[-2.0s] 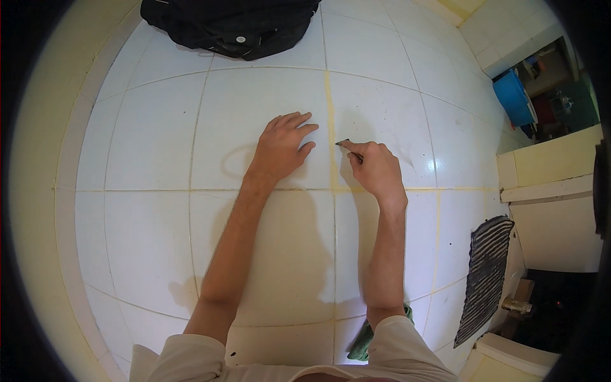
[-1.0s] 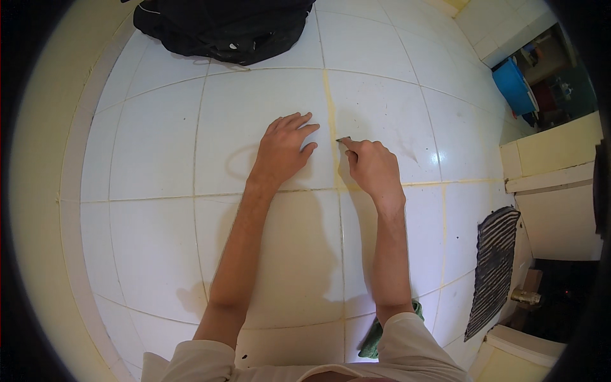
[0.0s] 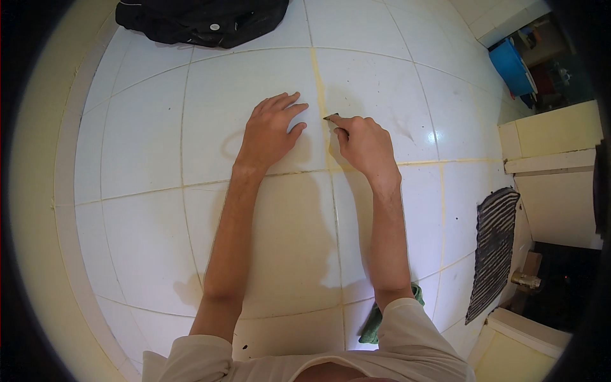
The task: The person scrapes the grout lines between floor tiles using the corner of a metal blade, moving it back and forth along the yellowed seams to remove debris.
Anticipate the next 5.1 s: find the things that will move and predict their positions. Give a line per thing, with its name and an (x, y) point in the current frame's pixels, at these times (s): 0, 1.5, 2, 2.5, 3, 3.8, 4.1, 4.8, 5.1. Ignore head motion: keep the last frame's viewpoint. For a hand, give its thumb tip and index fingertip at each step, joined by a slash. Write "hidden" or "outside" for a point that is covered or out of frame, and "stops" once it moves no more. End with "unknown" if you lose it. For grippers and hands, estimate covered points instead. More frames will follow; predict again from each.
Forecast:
small metal scraper: (335, 121) (335, 121) (339, 129) (337, 121) (339, 123) (340, 123) (340, 122) (349, 120) (351, 121)
left hand: (300, 125)/(303, 107) (216, 91)/(300, 27) (214, 160)/(279, 87) (179, 173)/(246, 94) (188, 162)/(255, 104) (177, 167)/(242, 129) (192, 135)/(257, 114) (285, 67)/(303, 76) (289, 95)/(292, 89)

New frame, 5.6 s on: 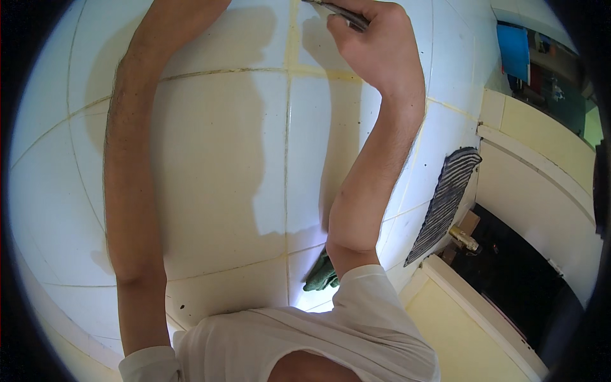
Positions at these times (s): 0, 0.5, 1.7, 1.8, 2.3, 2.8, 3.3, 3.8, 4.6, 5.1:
small metal scraper: (339, 11) (332, 10) (338, 12) (336, 13) (326, 12) (333, 10) (338, 14) (337, 14) stops

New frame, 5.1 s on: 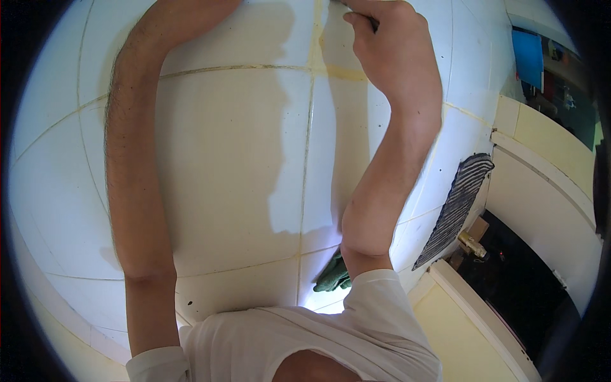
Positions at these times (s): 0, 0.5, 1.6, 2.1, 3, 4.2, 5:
small metal scraper: (363, 14) (365, 14) (368, 14) (359, 28) (367, 27) (354, 34) (359, 34)
right hand: (362, 18)/(349, 3) (360, 13)/outside (366, 23)/(350, 7) (359, 32)/(341, 13) (366, 38)/(369, 24) (375, 35)/(368, 23) (376, 33)/(376, 30)

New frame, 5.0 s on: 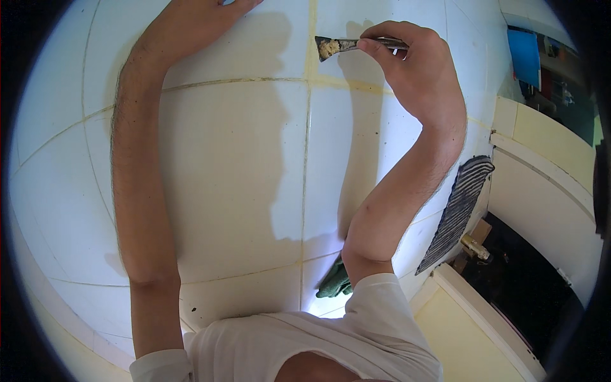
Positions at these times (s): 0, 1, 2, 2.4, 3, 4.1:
small metal scraper: (353, 44) (354, 45) (355, 45) (367, 41) (363, 22) (352, 16)
right hand: (369, 42)/(369, 39) (370, 42)/(370, 38) (367, 42)/(371, 37) (381, 40)/(383, 34) (372, 17)/(382, 2) (355, 13)/outside

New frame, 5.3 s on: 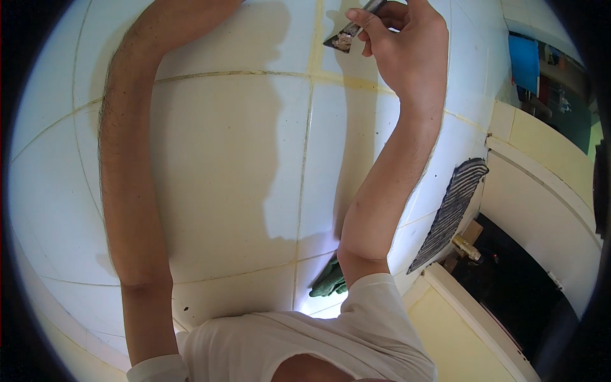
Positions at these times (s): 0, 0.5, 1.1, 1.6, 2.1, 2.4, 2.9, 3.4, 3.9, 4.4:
small metal scraper: (355, 25) (369, 20) (363, 19) (369, 16) (394, 19) (370, 24) (371, 20) (365, 24) (373, 18) (361, 15)
right hand: (361, 12)/outside (379, 12)/outside (373, 6)/outside (369, 10)/outside (375, 18)/(382, 15) (375, 17)/outside (376, 15)/outside (373, 10)/outside (379, 8)/outside outside

